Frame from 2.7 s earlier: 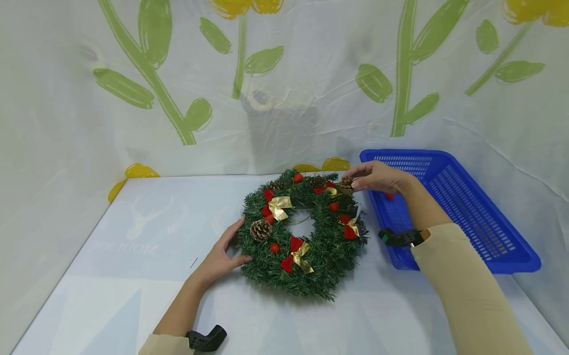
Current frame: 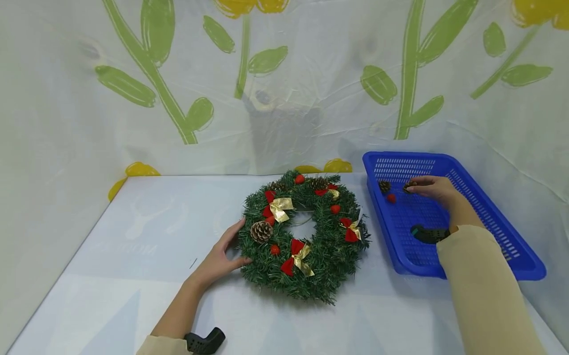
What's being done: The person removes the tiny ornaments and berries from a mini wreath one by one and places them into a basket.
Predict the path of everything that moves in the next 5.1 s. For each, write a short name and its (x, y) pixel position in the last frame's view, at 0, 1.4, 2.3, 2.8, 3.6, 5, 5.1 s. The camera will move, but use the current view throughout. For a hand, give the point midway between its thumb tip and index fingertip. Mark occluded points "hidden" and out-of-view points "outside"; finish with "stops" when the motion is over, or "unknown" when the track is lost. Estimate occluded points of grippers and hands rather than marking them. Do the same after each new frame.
right hand: (409, 184) (408, 181) (397, 165) (386, 165) (342, 185) (334, 209) (335, 210)

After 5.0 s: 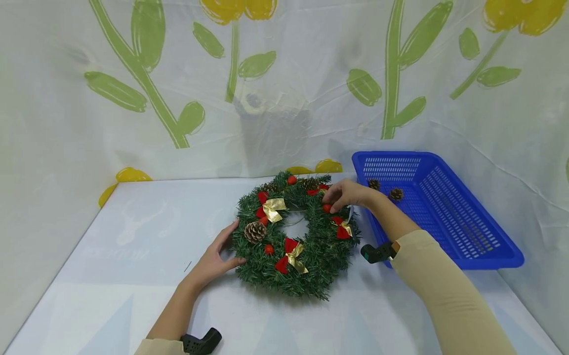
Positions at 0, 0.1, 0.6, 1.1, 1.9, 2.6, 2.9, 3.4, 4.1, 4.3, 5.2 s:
small red berry: (326, 208) (326, 208) (325, 205) (324, 202) (338, 184) (363, 175) (378, 175) (394, 182) (394, 201) (391, 202) (383, 207)
right hand: (326, 208) (326, 209) (322, 206) (323, 201) (337, 185) (362, 175) (377, 176) (393, 185) (391, 203) (388, 203) (380, 210)

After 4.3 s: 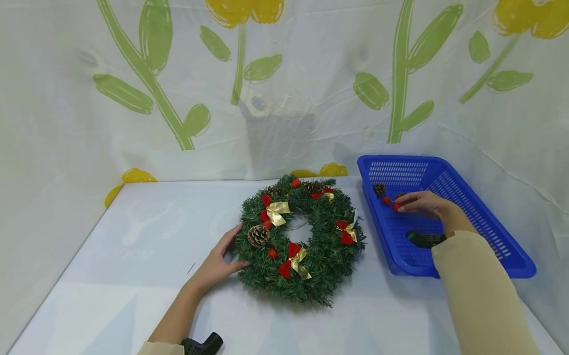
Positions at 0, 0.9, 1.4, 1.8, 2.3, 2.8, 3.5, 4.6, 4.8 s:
right hand: (393, 208) (385, 215) (386, 206) (383, 187) (369, 187) (348, 189) (315, 208) (280, 244) (276, 244)

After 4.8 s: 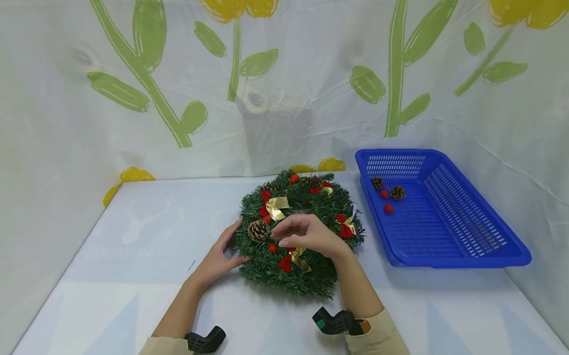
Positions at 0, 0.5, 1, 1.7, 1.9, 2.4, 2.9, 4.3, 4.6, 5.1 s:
small red berry: (272, 248) (272, 248) (273, 249) (273, 246) (272, 243) (275, 241) (283, 234) (333, 208) (346, 200) (370, 190)
right hand: (275, 240) (269, 246) (269, 249) (267, 247) (268, 244) (273, 242) (282, 232) (334, 207) (347, 200) (371, 191)

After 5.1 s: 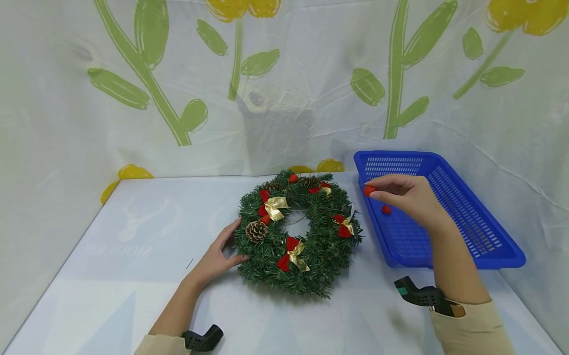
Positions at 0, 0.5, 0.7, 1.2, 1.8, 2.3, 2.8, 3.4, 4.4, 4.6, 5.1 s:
small red berry: (369, 190) (395, 182) (403, 179) (412, 167) (424, 156) (429, 161) (415, 185) (405, 206) (395, 210) stops
right hand: (370, 191) (397, 181) (404, 178) (412, 167) (426, 153) (429, 160) (411, 185) (401, 206) (393, 202) (391, 199) (386, 191)

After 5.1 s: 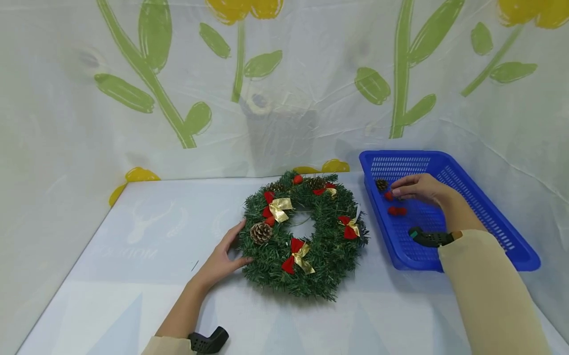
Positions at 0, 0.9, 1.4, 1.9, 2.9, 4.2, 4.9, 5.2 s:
right hand: (393, 191) (380, 184) (368, 182) (353, 177) (323, 172) (314, 183) stops

